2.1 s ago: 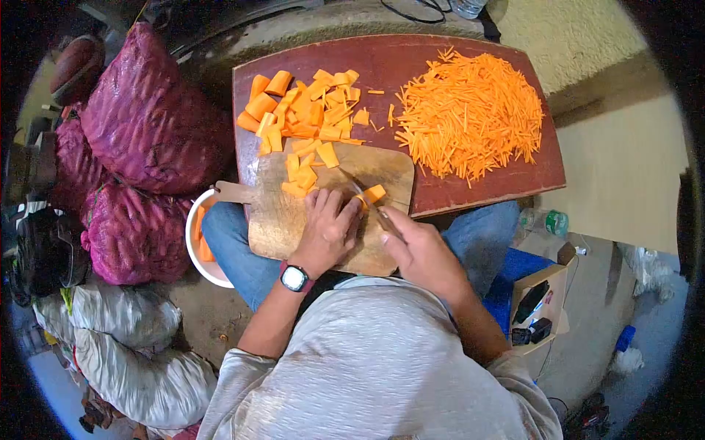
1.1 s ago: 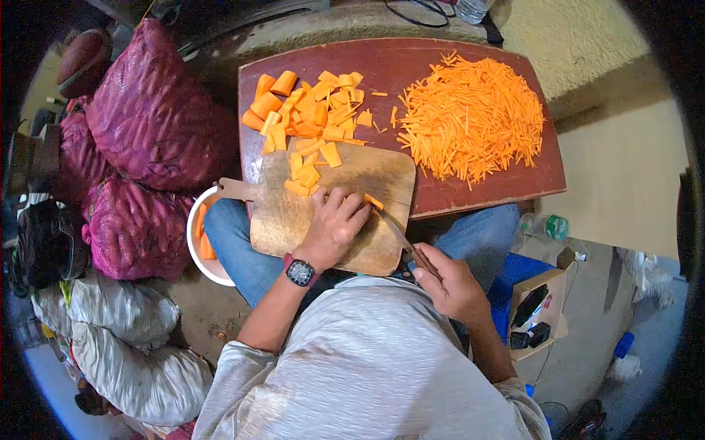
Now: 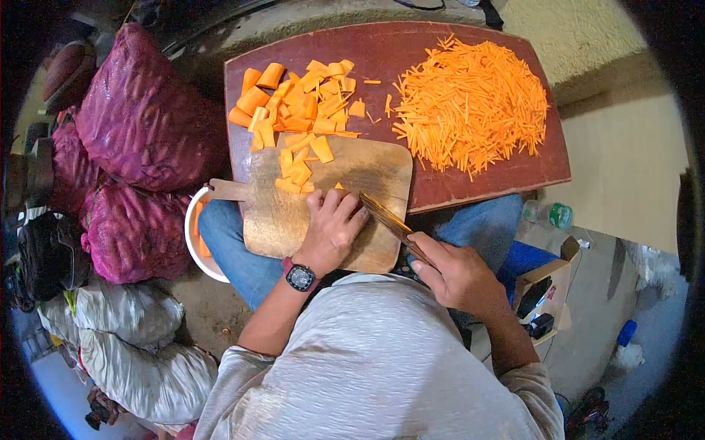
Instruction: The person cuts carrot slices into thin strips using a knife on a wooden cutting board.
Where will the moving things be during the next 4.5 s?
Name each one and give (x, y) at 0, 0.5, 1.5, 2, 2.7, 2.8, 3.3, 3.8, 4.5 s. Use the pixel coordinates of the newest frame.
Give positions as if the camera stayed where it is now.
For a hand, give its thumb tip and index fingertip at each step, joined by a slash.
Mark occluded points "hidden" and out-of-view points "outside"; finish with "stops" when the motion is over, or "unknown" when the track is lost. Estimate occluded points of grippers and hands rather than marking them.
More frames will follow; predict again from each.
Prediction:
kitchen knife with wooden handle: (397, 229) (394, 225) (386, 225) (388, 229) (376, 218) (380, 221) (378, 218) (378, 223) (383, 229)
stack of carrot slices: (357, 202) (356, 201) (344, 192) (342, 192) stops
right hand: (417, 267)/(413, 238) (410, 261)/(407, 237) (397, 261)/(398, 232) (400, 263)/(399, 236) (393, 256)/(393, 232) (397, 260)/(396, 237) stops

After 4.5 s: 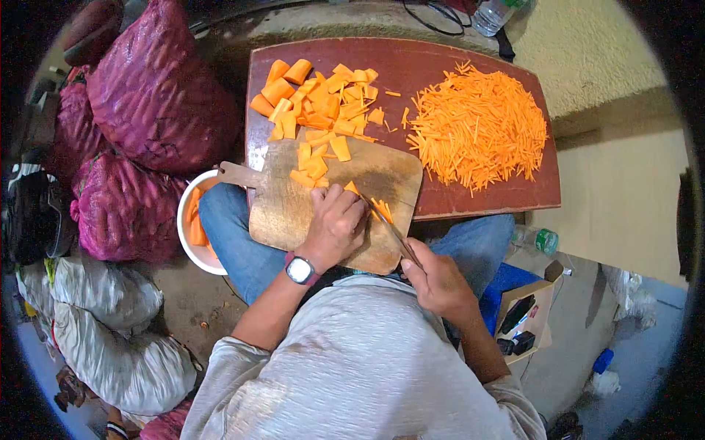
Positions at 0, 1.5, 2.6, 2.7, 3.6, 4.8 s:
kitchen knife with wooden handle: (392, 230) (404, 226) (472, 169) (460, 197) (395, 229) (381, 212)
stack of carrot slices: (352, 189) (350, 196) (350, 199) (356, 202) (373, 199) (375, 200)
small bunch of carrot strips: (382, 211) (382, 211) (462, 148) hidden hidden hidden
left hand: (362, 218)/(364, 208) (354, 204)/(350, 186) (349, 213)/(347, 198) (356, 213)/(354, 198) (358, 218)/(369, 200) (356, 221)/(368, 201)
right hand: (403, 259)/(401, 240) (419, 258)/(416, 239) (472, 198)/(475, 184) (455, 219)/(457, 200) (404, 263)/(405, 241) (393, 244)/(392, 224)

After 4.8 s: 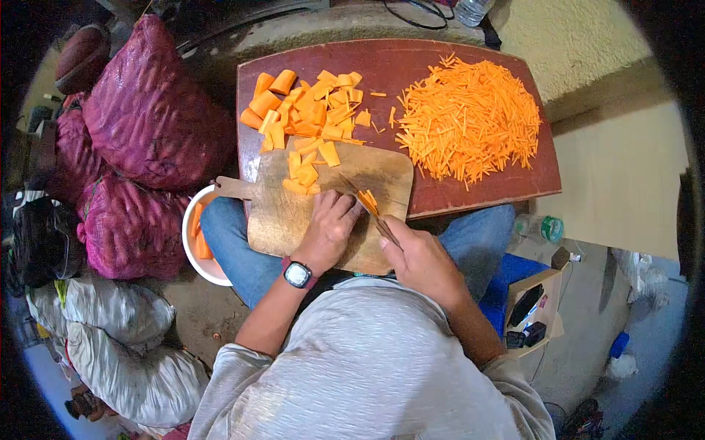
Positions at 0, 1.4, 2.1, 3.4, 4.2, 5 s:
kitchen knife with wooden handle: (372, 213) (373, 218) (378, 224) (368, 211) (373, 215) (383, 194)
left hand: (350, 224)/(360, 204) (351, 221)/(356, 203) (354, 227)/(359, 209) (353, 222)/(358, 205) (351, 224)/(356, 207) (348, 209)/(347, 206)
right hand: (386, 244)/(384, 224) (383, 245)/(381, 227) (389, 253)/(388, 236) (383, 238)/(380, 221) (381, 241)/(379, 225) (392, 223)/(389, 198)

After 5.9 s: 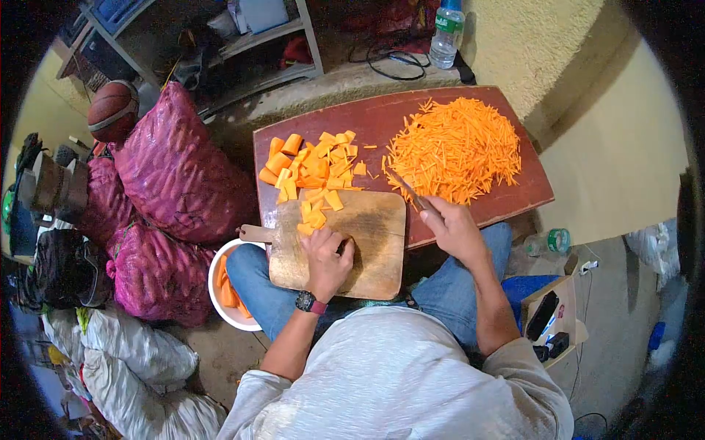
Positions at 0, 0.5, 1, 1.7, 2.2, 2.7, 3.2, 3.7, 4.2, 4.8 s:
kitchen knife with wooden handle: (414, 195) (411, 192) (423, 140) (481, 131) (431, 203) (443, 170) (458, 129) (441, 187) (462, 186) (451, 192)
large pile of carrot strips: (455, 150) (455, 150) (458, 151) (447, 152) (456, 144) (456, 145) (448, 150) (459, 141) (470, 138) (464, 142)
left hand: (350, 242)/(346, 243) (350, 243)/(346, 241) (349, 242)/(346, 241) (350, 242)/(347, 240) (349, 242)/(346, 241) (349, 241)/(346, 241) (349, 242)/(347, 241) (399, 216)/(392, 204) (457, 162)/(440, 126) (418, 156)/(420, 131)
right hand: (425, 211)/(425, 203) (422, 204)/(419, 198) (434, 154)/(436, 154) (499, 122)/(484, 124) (446, 214)/(438, 207) (465, 185)/(469, 182) (467, 136)/(463, 132) (462, 215)/(455, 195) (463, 204)/(460, 196) (457, 219)/(454, 206)

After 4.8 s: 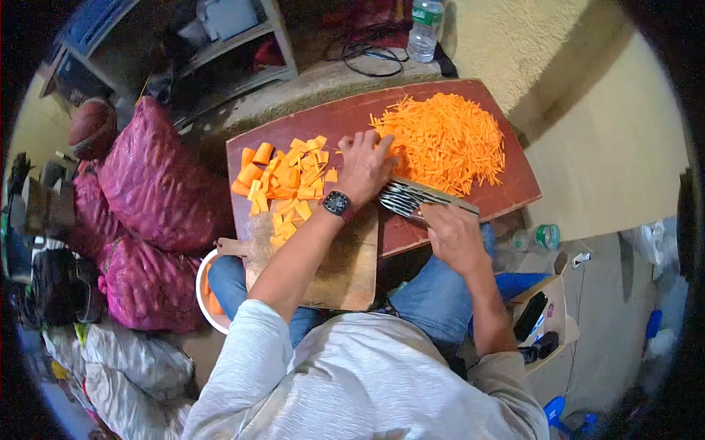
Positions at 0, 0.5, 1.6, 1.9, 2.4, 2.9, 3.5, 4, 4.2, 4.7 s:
kitchen knife with wooden handle: (423, 200) (370, 234) (359, 238) (352, 254) (361, 273) (344, 254) (353, 261) (345, 258) (349, 259) (343, 257)
large pile of carrot strips: (442, 142) (430, 150) stops
flat carrot slice: (303, 209) (303, 211) (340, 252) (340, 252) (339, 251) (335, 250) (343, 258) stops
left hand: (390, 161)/(391, 134) (297, 210)/(294, 193) (346, 267)/(334, 250) (339, 269)/(335, 255) (336, 272)/(340, 259) (337, 270)/(341, 256) (334, 270)/(337, 255) stops
right hand: (430, 228)/(427, 214) (387, 253)/(385, 226) (368, 253)/(366, 231) (366, 276)/(364, 251) (377, 301)/(375, 275) (361, 281)/(360, 258) (367, 290)/(365, 267) (360, 285)/(357, 261) (366, 290)/(364, 265) (359, 283)/(357, 263)

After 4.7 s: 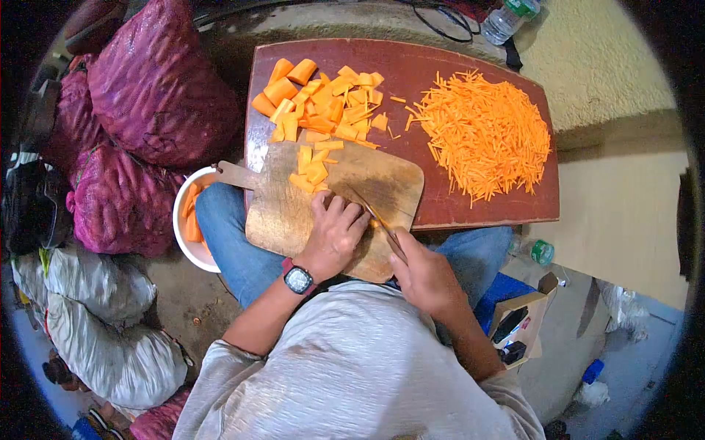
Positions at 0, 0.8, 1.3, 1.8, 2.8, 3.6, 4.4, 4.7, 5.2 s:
kitchen knife with wooden handle: (381, 223) (381, 228) (376, 221) (373, 224) (381, 215) (384, 237) (405, 219) (408, 229) (401, 239)
small carrot slice: hidden hidden hidden hidden (316, 170) (316, 170) (322, 169) (379, 208) (378, 207)
left hand: (360, 233)/(367, 214) (358, 233)/(363, 212) (356, 237)/(363, 215) (356, 235)/(359, 217) (355, 224)/(354, 213) (331, 208)/(328, 205) (332, 190)/(339, 173) (380, 236)/(387, 221) (366, 239)/(377, 215)
right hand: (393, 258)/(395, 234) (393, 259)/(392, 239) (392, 254)/(392, 234) (389, 255)/(387, 235) (395, 251)/(395, 226) (398, 269)/(399, 245) (411, 251)/(414, 225) (414, 260)/(418, 233) (410, 278)/(415, 243)

